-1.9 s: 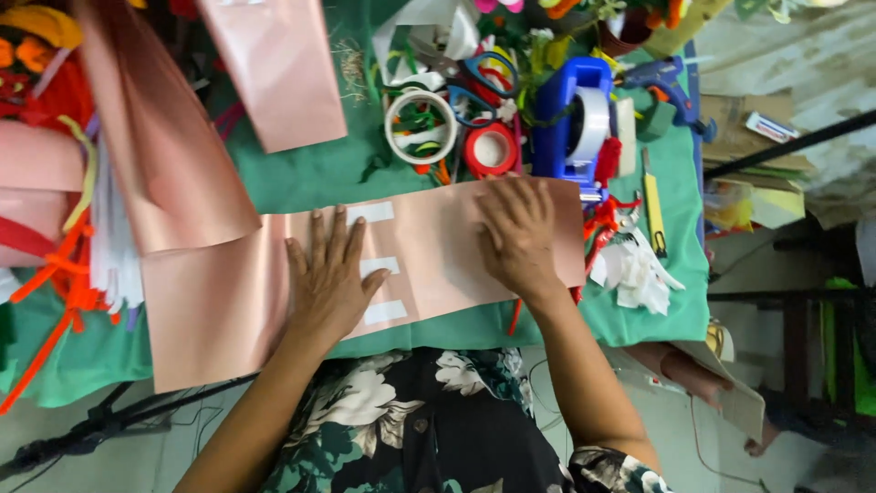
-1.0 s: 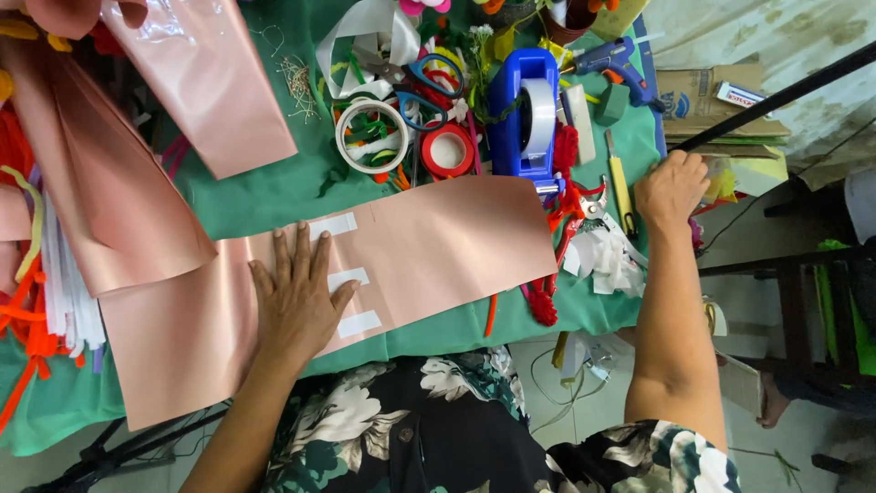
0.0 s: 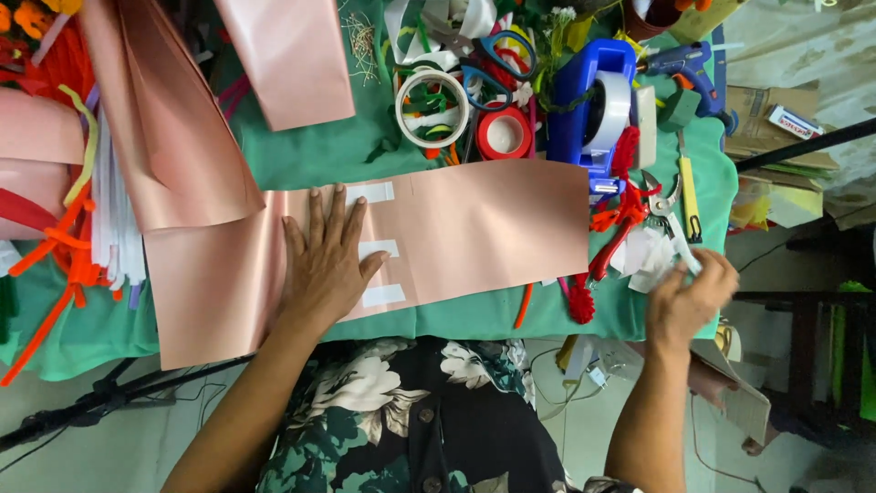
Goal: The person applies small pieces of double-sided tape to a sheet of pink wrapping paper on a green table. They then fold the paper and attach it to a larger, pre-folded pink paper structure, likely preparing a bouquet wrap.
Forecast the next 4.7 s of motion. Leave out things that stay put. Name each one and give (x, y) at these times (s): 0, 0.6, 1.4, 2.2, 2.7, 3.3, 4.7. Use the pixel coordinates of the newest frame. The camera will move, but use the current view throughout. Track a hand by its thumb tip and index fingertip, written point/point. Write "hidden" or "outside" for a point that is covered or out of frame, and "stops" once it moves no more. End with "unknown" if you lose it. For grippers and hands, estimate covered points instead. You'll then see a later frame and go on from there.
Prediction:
long pink wrapping paper strip: (367, 252) (367, 252) (367, 252) (367, 252) (367, 252) (367, 252) (378, 268)
white tape backing strip: (370, 193) (370, 193) (370, 193) (370, 193) (370, 193) hidden (388, 216)
white tape backing strip: (378, 249) (378, 249) (378, 249) hidden hidden hidden (393, 268)
white tape backing strip: (383, 294) (383, 294) (383, 294) (383, 294) (383, 294) (383, 294) (381, 313)
left hand: (385, 253)/(360, 199) (387, 254)/(362, 200) (394, 264)/(362, 210) (410, 241)/(395, 198) (407, 240)/(390, 197) (401, 236)/(387, 194) (391, 227)/(385, 222)
right hand: (685, 262)/(693, 253) (725, 290)/(728, 291) (591, 248)/(583, 220) (410, 259)/(400, 234) (410, 260)/(400, 232) (416, 204)/(403, 182) (404, 216)/(409, 217)

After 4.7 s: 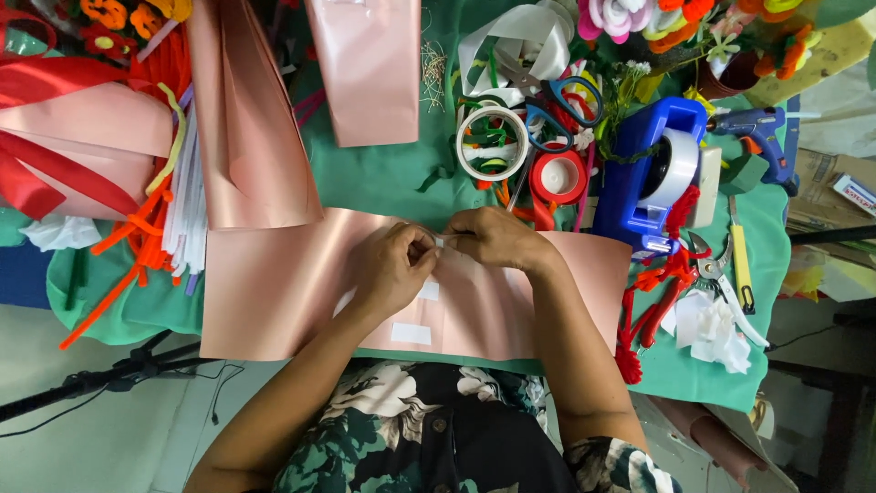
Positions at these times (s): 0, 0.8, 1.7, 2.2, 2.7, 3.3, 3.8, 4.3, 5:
long pink wrapping paper strip: (416, 290) (406, 308) (396, 310) (401, 304) (400, 304) (403, 304) (405, 300) (402, 302) (424, 312)
white tape backing strip: (433, 240) (419, 255) (418, 254) (418, 246) (418, 246) (419, 247) (421, 245) (429, 256) (448, 262)
white tape backing strip: (428, 290) (429, 310) (428, 308) (429, 304) (427, 306) (429, 306) (433, 307) (440, 305) (451, 303)
white tape backing strip: (411, 333) (409, 356) (406, 356) (408, 350) (407, 351) (407, 351) (410, 349) (407, 352) (453, 343)
left hand: (434, 251)/(429, 246) (426, 274)/(426, 273) (428, 270)/(432, 267) (433, 262)/(437, 258) (429, 264)/(433, 258) (431, 266)/(435, 258) (430, 265)/(434, 258) (431, 265)/(431, 239) (405, 280)/(398, 256)
right hand: (449, 244)/(453, 245) (447, 270)/(452, 274) (454, 274)/(448, 278) (455, 269)/(453, 270) (448, 268)/(446, 270) (450, 268)/(446, 270) (448, 268)/(443, 264) (454, 264)/(445, 263) (569, 286)/(577, 287)

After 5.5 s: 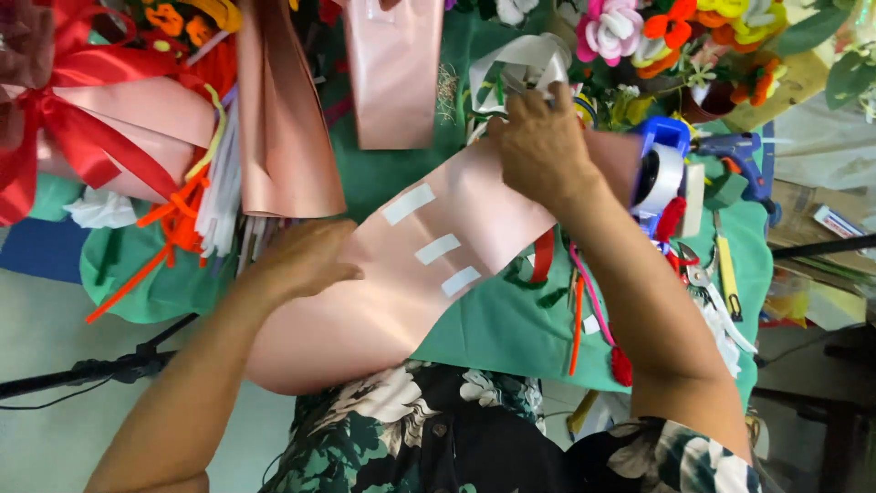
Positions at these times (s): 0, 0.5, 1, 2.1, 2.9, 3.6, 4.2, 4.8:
long pink wrapping paper strip: (427, 252) (435, 249) (444, 252) (448, 257) (449, 259) (443, 258) (433, 252) (426, 256)
white tape backing strip: (408, 204) (400, 214) (409, 229) (420, 235) (425, 233) (437, 237) (561, 199) (709, 291)
white tape backing strip: (438, 248) (435, 254) hidden hidden hidden (448, 267) (441, 253) (433, 251)
white tape backing strip: (460, 281) (461, 282) hidden (470, 310) (471, 306) (468, 295) (459, 287) (455, 287)
left hand: (358, 276)/(342, 253) (388, 236)/(358, 248) (396, 261)/(395, 256) (413, 259)/(415, 263) (415, 259)/(419, 262) (402, 252)/(405, 253) (378, 229)/(379, 222) (375, 222)/(376, 200)
right hand: (511, 146)/(503, 132) (473, 125)/(454, 107) (420, 252)/(415, 246) (431, 256)/(431, 255) (440, 255)/(435, 256) (454, 242)/(452, 243) (581, 218)/(584, 210) (721, 307)/(727, 302)

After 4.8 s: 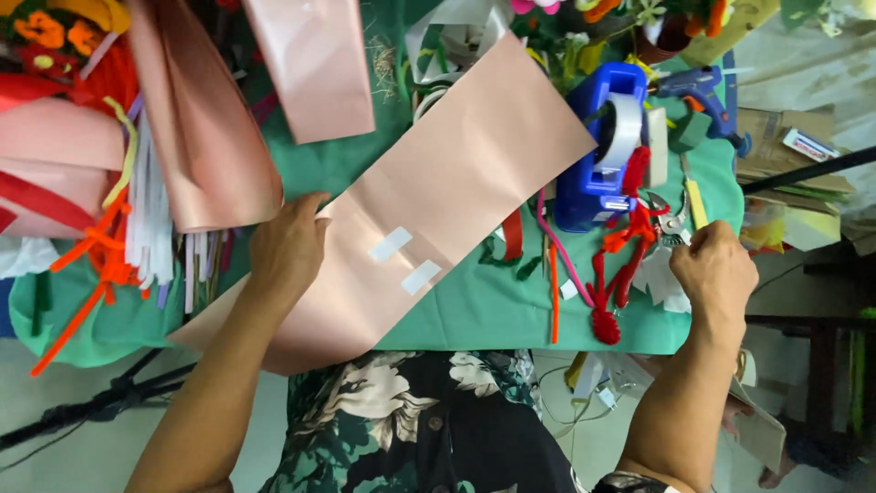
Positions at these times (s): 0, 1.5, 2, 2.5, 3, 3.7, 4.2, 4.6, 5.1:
white tape backing strip: (390, 244) (261, 266) stops
white tape backing strip: (420, 277) (393, 289) stops
left hand: (326, 221)/(323, 197) (375, 299)/(351, 264) stops
right hand: (691, 254)/(697, 248) (381, 253)/(390, 259) (383, 252)/(388, 260) (383, 255)/(392, 261) (391, 253)/(392, 256) (369, 258)/(385, 254) (378, 257)/(382, 248) (382, 258)/(387, 254) (365, 265)/(374, 258)

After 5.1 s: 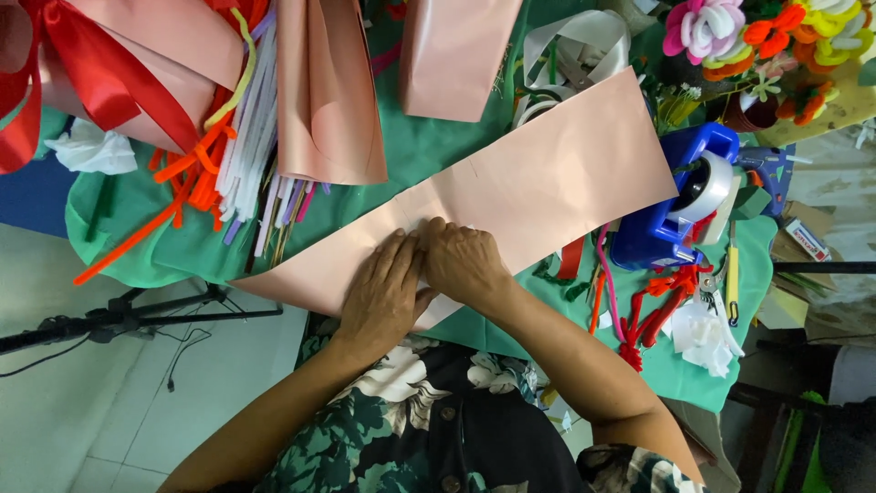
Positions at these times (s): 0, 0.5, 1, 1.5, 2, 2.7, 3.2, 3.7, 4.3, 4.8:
long pink wrapping paper strip: (449, 230) (449, 230) (455, 237) (464, 241) (461, 239) (462, 240) (463, 240) (467, 241) (544, 237) (527, 234)
white tape backing strip: (449, 248) (449, 248) (501, 253) (514, 251) (513, 251) (518, 251) (527, 252) (641, 203) outside (789, 321)
white tape backing strip: (467, 284) (467, 284) (473, 286) (488, 279) (483, 279) (484, 281) (484, 281) (486, 282) (518, 283) (518, 283)
left hand: (435, 288)/(420, 250) (438, 289)/(423, 250) (430, 252)/(423, 250) (432, 233)/(426, 243) (432, 239)/(426, 244) (440, 229)/(430, 239) (457, 218)/(456, 218) (529, 163)/(528, 156) (624, 280)/(628, 271) (524, 276)/(534, 261)
right hand: (432, 252)/(440, 247) (478, 249)/(479, 247) (479, 268)/(466, 264) (428, 309)/(412, 275) (423, 317)/(406, 278) (426, 317)/(408, 278) (426, 318)/(411, 281) (429, 316)/(415, 286) (624, 279)/(627, 277) (728, 317)/(747, 307)

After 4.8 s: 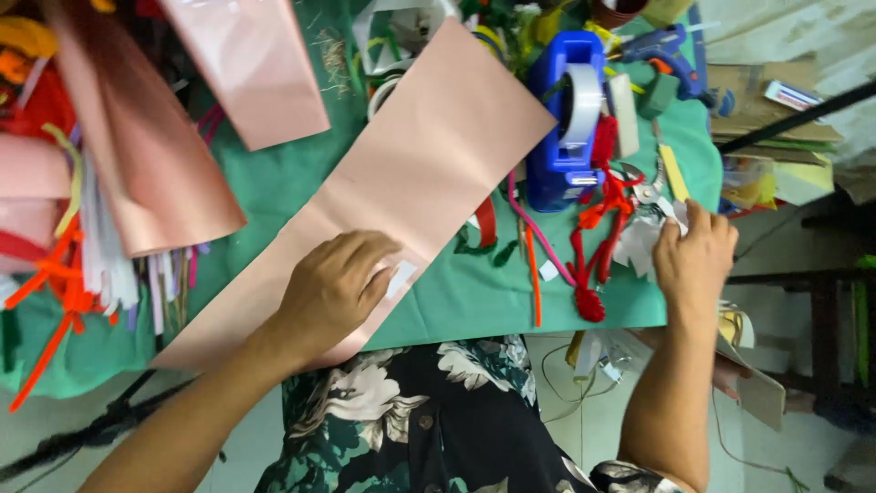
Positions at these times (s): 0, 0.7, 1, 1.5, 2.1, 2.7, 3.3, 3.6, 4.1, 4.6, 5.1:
long pink wrapping paper strip: (364, 230) (354, 228) (347, 228) (345, 228) (334, 237) (338, 239) (338, 236) (337, 239) (330, 242) (338, 237) (338, 239)
white tape backing strip: (400, 279) (400, 279) (400, 279) (365, 285) (361, 286) (361, 284) (357, 283) (359, 281) (363, 277) (366, 274) hidden
left hand: (394, 269)/(401, 250) (356, 335)/(356, 285) (355, 304)/(352, 272) (363, 307)/(356, 280) (359, 306)/(350, 276) (362, 305)/(354, 274) (364, 305)/(354, 274) (361, 303)/(353, 277) (345, 297)/(338, 298) (365, 305)/(352, 273) (355, 301)/(350, 279)
right hand: (671, 224)/(689, 206) (452, 252)/(434, 244) (411, 236)/(396, 229) (385, 274)/(396, 274) (386, 271)/(405, 276) (392, 271)/(410, 285) (385, 270)/(399, 275) (381, 273)/(401, 270) (370, 279)/(386, 276) (406, 273)/(414, 272) (381, 278)/(393, 274)

